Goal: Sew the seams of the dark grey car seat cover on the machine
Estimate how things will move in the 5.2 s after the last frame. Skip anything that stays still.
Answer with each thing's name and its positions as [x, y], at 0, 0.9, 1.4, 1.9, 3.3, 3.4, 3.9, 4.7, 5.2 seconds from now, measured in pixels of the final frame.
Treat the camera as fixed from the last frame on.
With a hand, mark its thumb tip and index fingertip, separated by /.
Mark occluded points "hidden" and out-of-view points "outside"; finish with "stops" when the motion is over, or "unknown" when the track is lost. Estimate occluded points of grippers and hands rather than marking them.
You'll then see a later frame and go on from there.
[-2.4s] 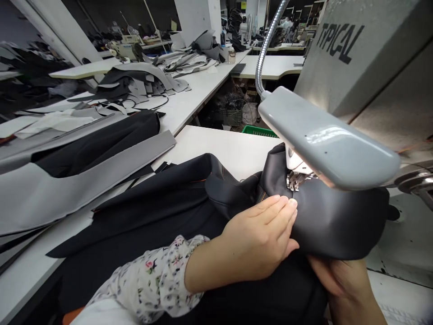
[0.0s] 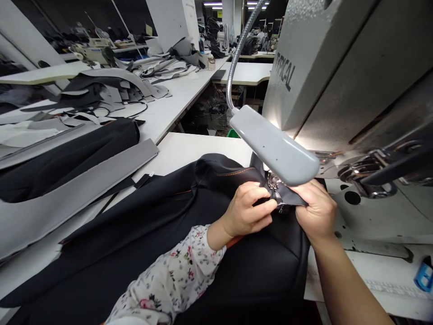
dark grey car seat cover with orange stripe: [200, 235] [191, 238] [191, 244] [197, 241] [266, 211] [269, 207] [278, 215] stops
left hand: [272, 213]/[276, 205] [266, 210]/[277, 202] [211, 321]/[221, 278] unknown
right hand: [301, 194]/[284, 182] [300, 198]/[285, 182] [302, 195]/[288, 178] [331, 231]/[301, 214] [284, 208]/[287, 194] [285, 211]/[284, 193] [296, 196]/[285, 191] [293, 183]/[287, 186] [295, 186]/[287, 187]

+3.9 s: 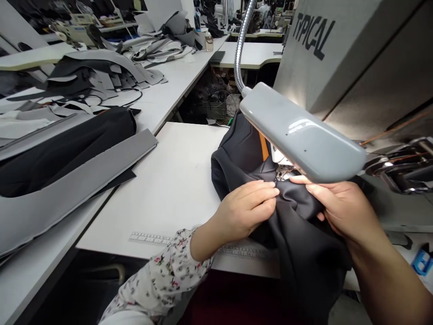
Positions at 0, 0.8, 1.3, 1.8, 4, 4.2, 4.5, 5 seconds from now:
dark grey car seat cover with orange stripe: [284, 208] [289, 210] [286, 208] [286, 207] [267, 199] [266, 199] [264, 199] [296, 214]
blue thread snips: [422, 260] [422, 260] [422, 260] [422, 260] [322, 194] [327, 199] [335, 207] [350, 221]
left hand: [268, 208]/[277, 207] [276, 207]/[283, 204] [272, 209]/[283, 204] [270, 209]/[281, 207] [314, 218]/[313, 201] [310, 218]/[307, 212] [312, 221]/[310, 217] [313, 225]/[339, 197]
right hand: [302, 188]/[291, 183] [299, 175]/[293, 178] [301, 178]/[293, 178] [303, 174]/[292, 177] [343, 205]/[333, 195] [320, 191]/[311, 194] [302, 174]/[304, 184] [334, 219]/[331, 206]

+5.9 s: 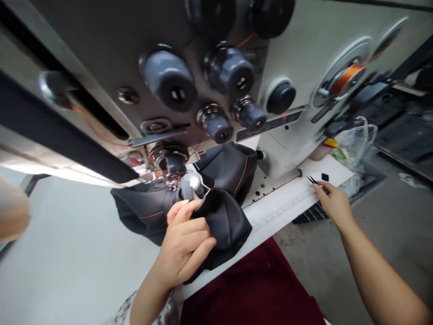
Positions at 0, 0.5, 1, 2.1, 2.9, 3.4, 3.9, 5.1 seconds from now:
dark grey car seat cover with orange stripe: [196, 206] [204, 212] [209, 204] [193, 216] [192, 213] [171, 222] [182, 209] [179, 218]
blue thread snips: [319, 185] [302, 173] stops
left hand: [207, 235]/[211, 249] [147, 255]/[139, 238] unknown
right hand: [312, 185]/[312, 183] [274, 187]/[270, 173] [212, 161]/[207, 163] [212, 207]/[193, 213] [204, 187]/[187, 190] [213, 217]/[170, 222] [208, 211]/[189, 214] [207, 204]/[185, 212]

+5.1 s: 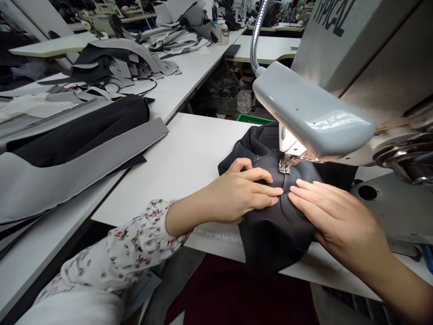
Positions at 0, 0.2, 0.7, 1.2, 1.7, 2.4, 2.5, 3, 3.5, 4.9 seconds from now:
dark grey car seat cover with orange stripe: [277, 199] [280, 197] [279, 194] [286, 195] [286, 201] [283, 202] [284, 202] [285, 203] [282, 196] [286, 188]
left hand: [263, 201]/[277, 206] [263, 196]/[279, 202] [269, 177]/[284, 184] [271, 203]/[292, 198] [258, 222]/[263, 235] [272, 213]/[284, 201] [268, 213]/[283, 206] [258, 203]/[279, 203] [256, 187]/[283, 193] [265, 201]/[275, 207]
right hand: [316, 208]/[291, 199] [322, 202]/[293, 192] [317, 185]/[297, 176] [317, 238]/[296, 229] [322, 247]/[293, 232] [318, 222]/[291, 209] [322, 220]/[294, 209] [319, 213]/[294, 206] [320, 189]/[296, 185] [275, 241]/[276, 203]

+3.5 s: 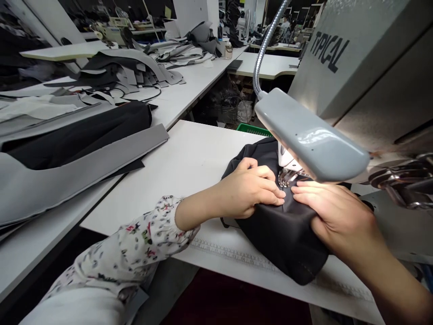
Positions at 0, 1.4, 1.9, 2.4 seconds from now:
left hand: [255, 199]/[281, 206] [263, 215]/[273, 221] [263, 207]/[273, 218] [267, 211]/[268, 216]
right hand: [318, 204]/[294, 199] [273, 259]/[274, 218] [289, 246]/[279, 213] [291, 239]/[281, 210]

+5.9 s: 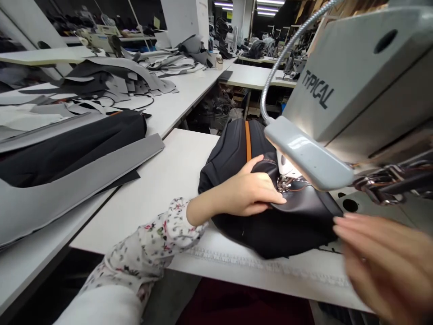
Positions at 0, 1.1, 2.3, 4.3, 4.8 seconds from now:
left hand: [268, 202]/[282, 205] [283, 209]/[288, 206] [253, 205]/[254, 190] [334, 271]/[293, 210] [323, 269]/[292, 212]
right hand: [328, 239]/[327, 220] [304, 208]/[288, 194] [288, 255]/[276, 242] [306, 244]/[298, 216] [305, 230]/[295, 212]

